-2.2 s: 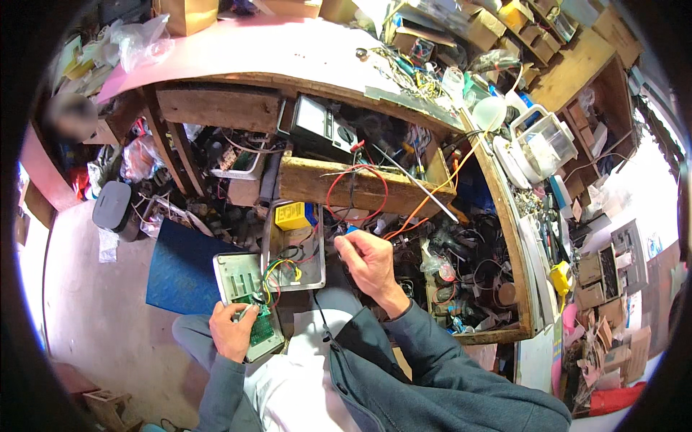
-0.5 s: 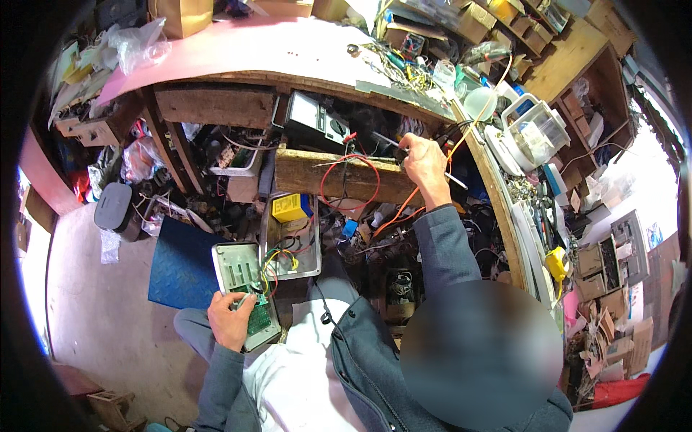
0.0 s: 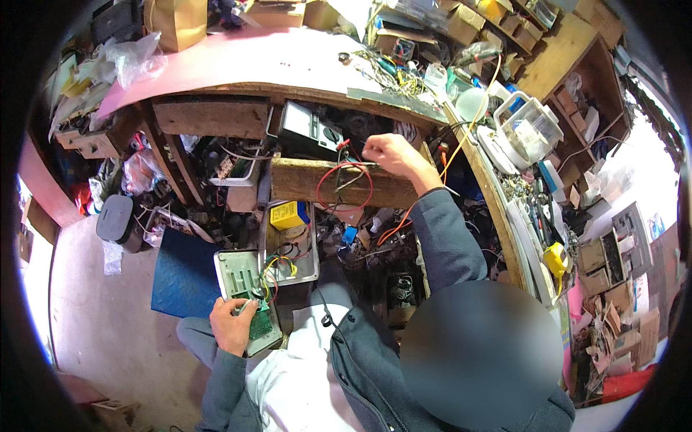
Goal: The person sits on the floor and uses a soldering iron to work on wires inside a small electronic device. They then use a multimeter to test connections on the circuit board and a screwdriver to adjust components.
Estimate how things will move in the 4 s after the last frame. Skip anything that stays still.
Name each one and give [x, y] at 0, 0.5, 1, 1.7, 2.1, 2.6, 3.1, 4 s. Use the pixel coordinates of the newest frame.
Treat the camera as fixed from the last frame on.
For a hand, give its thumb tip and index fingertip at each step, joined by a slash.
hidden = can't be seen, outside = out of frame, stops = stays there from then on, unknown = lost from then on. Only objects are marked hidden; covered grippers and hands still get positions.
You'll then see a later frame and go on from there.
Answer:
pair of test probes with red and black leads: hidden hidden hidden [360, 152] [383, 144] [430, 128] [404, 212] [335, 134]
right hand: [366, 155]/[367, 152] [360, 154]/[371, 163] [382, 167]/[365, 167] [358, 159]/[359, 154] [378, 126]/[383, 123] [447, 93]/[448, 97] [435, 193]/[439, 185] [324, 154]/[316, 107]

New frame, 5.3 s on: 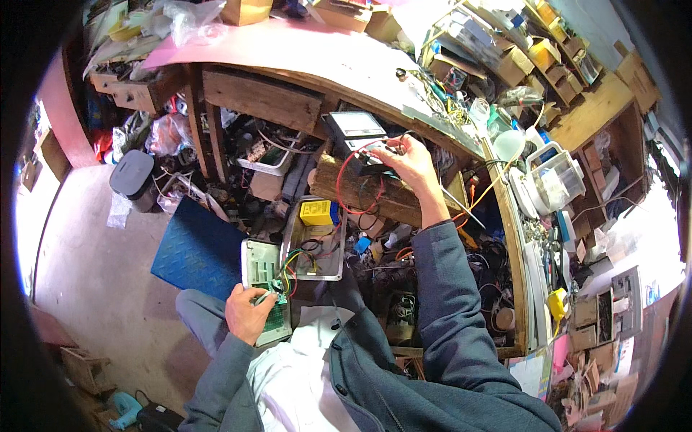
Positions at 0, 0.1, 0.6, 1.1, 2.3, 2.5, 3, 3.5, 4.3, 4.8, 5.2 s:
black and grey multimeter: [358, 138] [362, 139] [362, 140] [365, 142] [365, 140] [355, 138] [364, 141] [364, 142] [365, 142] [365, 143] [369, 120]
pair of test probes with red and black leads: [386, 150] [391, 150] [384, 148] [395, 140] [389, 136] [378, 139] [390, 150] [386, 153] [384, 140] [384, 151] [390, 153]
right hand: [379, 151]/[390, 149] [376, 151]/[386, 148] [373, 155]/[384, 146] [383, 147]/[388, 142] [381, 136]/[388, 137] [376, 139]/[383, 139] [380, 158]/[377, 143] [370, 153]/[383, 149] [378, 139]/[387, 143] [373, 138]/[382, 150] [385, 128]/[394, 128]

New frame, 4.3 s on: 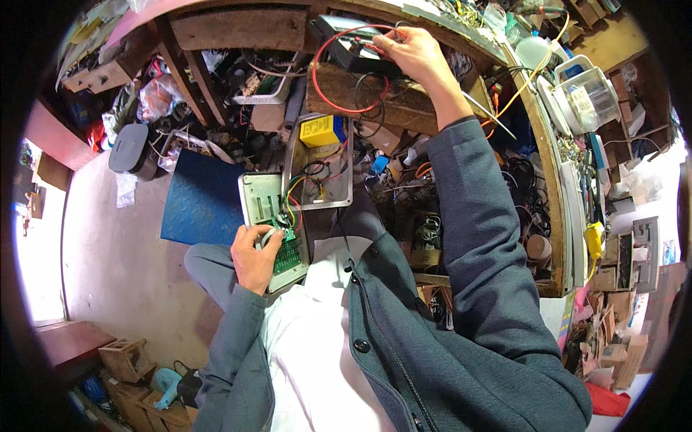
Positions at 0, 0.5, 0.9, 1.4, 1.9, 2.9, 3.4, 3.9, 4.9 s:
black and grey multimeter: [357, 45] [358, 46] [357, 18] [364, 26] [371, 36] [374, 42] stops
pair of test probes with red and black leads: [381, 41] [383, 53] [389, 53] [399, 63] [409, 55] [597, 43] [399, 291] [440, 289] [520, 157]
right hand: [372, 39]/[384, 45] [367, 41]/[381, 53] [378, 26]/[390, 26] [376, 42]/[382, 40] [397, 43]/[405, 49] [551, 21]/[553, 17] [377, 312]/[402, 300] [561, 280]/[506, 309] [543, 164]/[537, 139]

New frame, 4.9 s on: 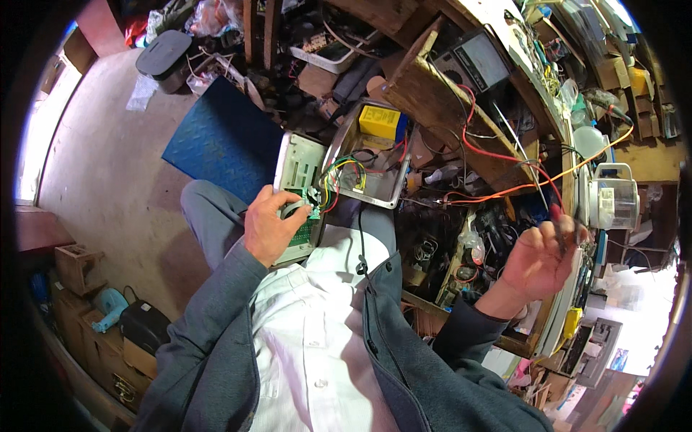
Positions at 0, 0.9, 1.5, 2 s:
pair of test probes with red and black leads: [559, 235] [449, 209] [443, 189] [432, 190]
right hand: [574, 249]/[578, 228] [467, 195]/[460, 189] [445, 181]/[444, 169] [430, 176]/[428, 174]

